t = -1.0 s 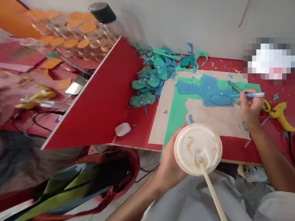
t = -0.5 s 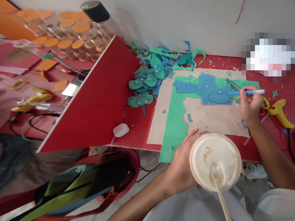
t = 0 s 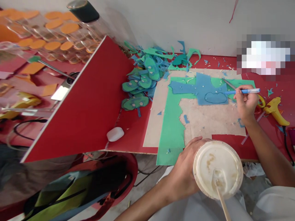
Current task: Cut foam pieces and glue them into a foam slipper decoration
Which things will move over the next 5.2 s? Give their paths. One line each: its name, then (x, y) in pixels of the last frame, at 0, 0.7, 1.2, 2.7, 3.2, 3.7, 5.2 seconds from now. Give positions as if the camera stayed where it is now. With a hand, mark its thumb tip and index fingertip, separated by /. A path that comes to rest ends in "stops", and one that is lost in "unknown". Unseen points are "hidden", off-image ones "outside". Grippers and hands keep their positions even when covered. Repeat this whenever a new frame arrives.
lidded plastic drink cup with straw: (218, 169) (220, 170) (219, 169) (111, 122) (107, 117) stops
blue pen: (242, 91) (241, 91) (238, 92) (246, 89) (258, 78) (263, 84) (271, 90)
left hand: (217, 189)/(214, 147) (217, 192)/(215, 148) (217, 190)/(214, 148) (137, 122)/(106, 117) (131, 122)/(105, 113) (149, 132)/(135, 118) (201, 100)/(202, 87)
right hand: (236, 89)/(235, 91) (237, 89)/(235, 92) (237, 89)/(235, 92) (238, 88)/(236, 90) (251, 88)/(249, 85) (260, 95)/(256, 94) (244, 105)/(245, 98)

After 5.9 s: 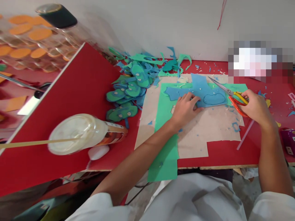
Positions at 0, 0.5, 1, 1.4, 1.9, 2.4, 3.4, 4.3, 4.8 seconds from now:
scissors with orange and yellow handles: (230, 94) (233, 87) (237, 86) (247, 86) (234, 92) (210, 100) (198, 112) (197, 111) (195, 112)
blue foam sheet with traced slipper outline: (201, 92) (202, 92) (207, 96) (207, 94) (203, 102) (181, 81) (165, 77) (165, 78) (163, 79)
left hand: (200, 106)/(200, 100) (194, 99)/(198, 98) (190, 99)/(186, 89) (187, 89)/(186, 98) (210, 107)/(210, 109) (184, 86)/(182, 86) (171, 79)/(170, 80) (177, 81)/(176, 84) (173, 80)/(172, 80)
right hand: (234, 104)/(240, 99) (225, 94)/(233, 95) (220, 97)/(234, 96) (223, 96)/(237, 96) (215, 103)/(228, 101) (232, 107)/(214, 111) (209, 124)/(207, 122) (202, 121)/(209, 123) (203, 122)/(208, 124)

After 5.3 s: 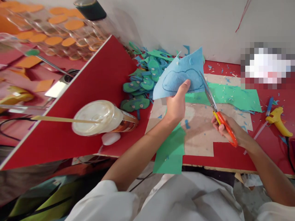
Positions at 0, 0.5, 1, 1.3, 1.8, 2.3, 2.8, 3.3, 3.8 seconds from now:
blue foam sheet with traced slipper outline: (182, 77) (183, 77) (188, 81) (188, 81) (185, 81) (185, 82) (187, 83) stops
left hand: (189, 80)/(186, 73) (189, 82)/(190, 77) (194, 87)/(195, 81) (194, 86)/(193, 78) (192, 83)/(190, 78) (190, 83)/(191, 79) (194, 85)/(195, 83) (196, 86)/(197, 86) (194, 87)/(192, 78)
right hand: (218, 125)/(213, 124) (222, 124)/(214, 125) (224, 123)/(215, 124) (220, 123)/(216, 125) (209, 122)/(217, 127) (215, 126)/(214, 124) (221, 124)/(216, 124) (220, 124)/(217, 125) (213, 123)/(219, 126)

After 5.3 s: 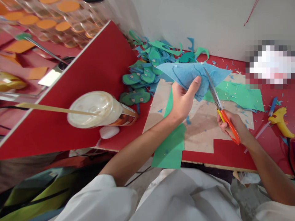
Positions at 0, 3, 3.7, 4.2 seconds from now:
blue foam sheet with traced slipper outline: (195, 77) (203, 76) (202, 77) (202, 78)
left hand: (197, 79)/(198, 78) (208, 84)/(196, 74) (199, 80)/(198, 84) (199, 76)/(196, 87)

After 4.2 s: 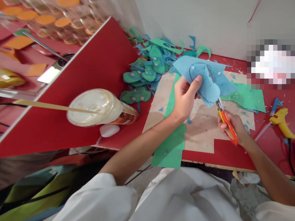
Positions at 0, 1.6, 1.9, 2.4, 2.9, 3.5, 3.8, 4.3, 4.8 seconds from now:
scissors with orange and yellow handles: (220, 108) (222, 107) (222, 107) (221, 107) (225, 104) (231, 102) (233, 102) (234, 102) (238, 101)
blue foam sheet with traced slipper outline: (204, 77) (207, 77) (207, 76) (207, 75) (216, 69) (232, 56) (238, 51) (233, 56) (238, 64)
left hand: (201, 75)/(198, 86) (203, 76)/(197, 89) (206, 77)/(198, 89) (207, 77)/(198, 90) (213, 55)/(204, 71) (239, 42)/(224, 56) (238, 51)/(222, 57) (234, 56)/(219, 63) (239, 60)/(222, 67)
right hand: (213, 124)/(219, 124) (219, 123)/(219, 122) (222, 122)/(219, 122) (220, 123)/(219, 124) (225, 121)/(217, 121) (242, 119)/(221, 121) (243, 120)/(220, 121) (250, 119)/(221, 121) (251, 118)/(225, 119)

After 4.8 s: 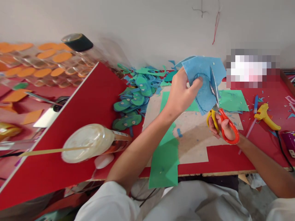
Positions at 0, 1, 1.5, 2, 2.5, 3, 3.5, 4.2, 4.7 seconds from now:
blue foam sheet with traced slipper outline: (206, 79) (206, 80) (206, 76) (204, 75) (204, 80) (210, 86) (211, 86) (198, 79) (200, 81)
left hand: (205, 75)/(194, 83) (206, 75)/(194, 83) (199, 69)/(185, 79) (197, 64)/(188, 74) (201, 63)/(188, 77) (199, 68)/(204, 70) (199, 67)/(200, 73) (194, 65)/(189, 68) (200, 64)/(186, 72)
right hand: (228, 121)/(212, 125) (225, 120)/(214, 124) (222, 123)/(215, 124) (223, 123)/(215, 124) (219, 125)/(208, 125) (221, 124)/(210, 125) (219, 123)/(213, 126) (223, 123)/(208, 124) (222, 123)/(210, 123)

